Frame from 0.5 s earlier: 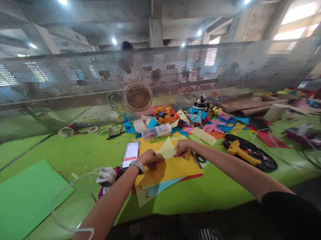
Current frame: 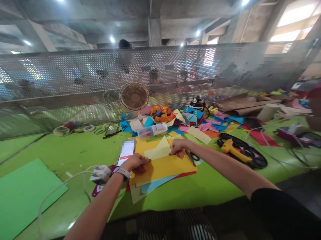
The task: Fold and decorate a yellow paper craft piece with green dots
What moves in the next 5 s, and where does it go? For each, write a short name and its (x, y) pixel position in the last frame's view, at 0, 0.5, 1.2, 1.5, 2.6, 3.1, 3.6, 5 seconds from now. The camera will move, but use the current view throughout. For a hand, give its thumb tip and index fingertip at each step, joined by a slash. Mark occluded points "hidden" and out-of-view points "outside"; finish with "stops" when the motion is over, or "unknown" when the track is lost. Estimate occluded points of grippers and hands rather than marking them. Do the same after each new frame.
red utility knife: (214, 151) (214, 151) (214, 151) (214, 151) (214, 151) (206, 149) hidden (186, 153)
thin dark pen-like tool: (191, 158) (191, 158) (189, 154) (188, 152) (182, 146) stops
left hand: (154, 160)/(145, 168) (147, 158)/(142, 165) (164, 159)/(163, 148) (165, 160)/(163, 150) (164, 161)/(162, 150) (165, 162)/(163, 151) (166, 164)/(164, 150) (168, 168)/(166, 152)

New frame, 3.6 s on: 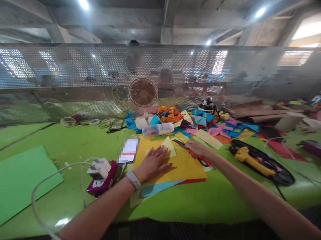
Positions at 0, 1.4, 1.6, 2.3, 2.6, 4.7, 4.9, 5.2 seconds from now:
red utility knife: hidden (195, 153) (196, 153) (194, 156) (192, 158) (174, 166) stops
left hand: (170, 165)/(169, 150) (173, 169)/(172, 152) (172, 169)/(170, 150) (172, 168)/(169, 151) (172, 168)/(170, 151) (153, 162)/(159, 157) (152, 155)/(155, 151) (154, 160)/(153, 155)

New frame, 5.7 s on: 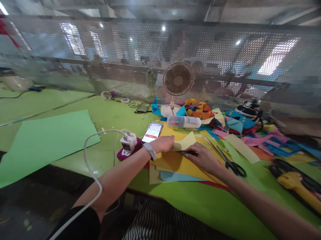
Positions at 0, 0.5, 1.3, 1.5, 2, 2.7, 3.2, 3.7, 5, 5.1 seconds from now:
red utility knife: (202, 157) (201, 158) (201, 157) (200, 158) (199, 157) (198, 157) (193, 160) (230, 142) (245, 151) (245, 151)
left hand: (175, 149)/(174, 143) (170, 151)/(172, 149) (169, 152)/(176, 145) (169, 152)/(176, 145) (168, 153)/(175, 146) (180, 148)/(175, 143) (179, 147)/(175, 143) (178, 151)/(176, 145) (189, 151)/(186, 137) (187, 149)/(186, 137)
right hand: (187, 155)/(186, 154) (188, 155)/(186, 154) (187, 154)/(185, 153) (186, 155)/(185, 154) (186, 155)/(184, 155) (185, 154)/(183, 153) (185, 159)/(182, 158) (220, 140)/(219, 140) (220, 135)/(223, 126) (208, 138)/(208, 129)

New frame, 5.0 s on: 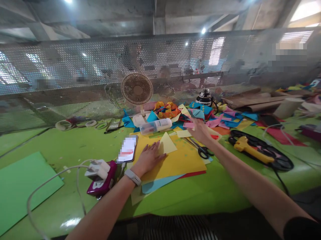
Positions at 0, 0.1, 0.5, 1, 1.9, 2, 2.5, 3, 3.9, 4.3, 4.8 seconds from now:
pale yellow folded paper triangle: (167, 144) (167, 144) (166, 142) (166, 132) (168, 149) (166, 148) (164, 149) (163, 150) (163, 148) (163, 148) (166, 149)
left hand: (166, 155)/(161, 142) (164, 154)/(161, 142) (158, 146)/(159, 144) (158, 146)/(158, 137) (159, 154)/(160, 156) (160, 155)/(160, 159) (162, 156)/(162, 158) (158, 157)/(155, 159) (174, 175)/(168, 152) (175, 176)/(171, 153) unknown
right hand: (188, 130)/(188, 121) (179, 137)/(177, 128) (178, 143)/(171, 138) (175, 133)/(170, 133) (173, 143)/(170, 136) (171, 153)/(168, 148) (170, 156)/(171, 157) (170, 156)/(172, 156) (170, 155)/(172, 156) (171, 155)/(173, 156) (178, 154)/(180, 155)

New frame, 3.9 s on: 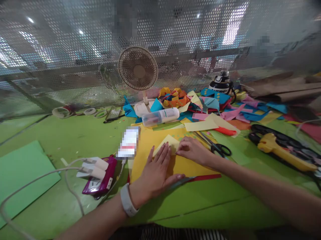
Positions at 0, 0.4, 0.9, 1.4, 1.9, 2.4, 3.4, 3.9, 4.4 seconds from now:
right hand: (177, 152)/(179, 154) (178, 152)/(181, 153) (186, 152)/(188, 152) (190, 151)/(193, 151) (194, 150)/(195, 151) (194, 151)/(196, 152) (183, 159)/(180, 144) (181, 177)/(181, 151) (192, 176)/(190, 150)

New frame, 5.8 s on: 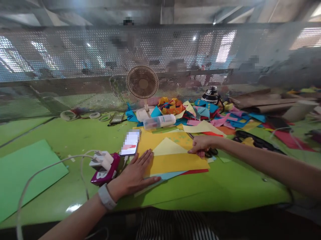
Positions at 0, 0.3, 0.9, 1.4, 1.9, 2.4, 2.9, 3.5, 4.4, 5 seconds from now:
left hand: (158, 180)/(156, 155) (157, 177)/(155, 155) (175, 153)/(164, 160) (173, 157)/(162, 161) (156, 158)/(144, 164) (151, 149)/(146, 152) (162, 156)/(162, 156) (161, 151)/(159, 154) (177, 173)/(172, 152) unknown
right hand: (187, 154)/(198, 155) (183, 149)/(193, 152) (172, 156)/(182, 156) (171, 157)/(182, 155) (172, 157)/(183, 155) (173, 154)/(183, 155) (177, 153)/(176, 155) (174, 150)/(176, 151) (175, 151)/(177, 152) (180, 151)/(184, 150)

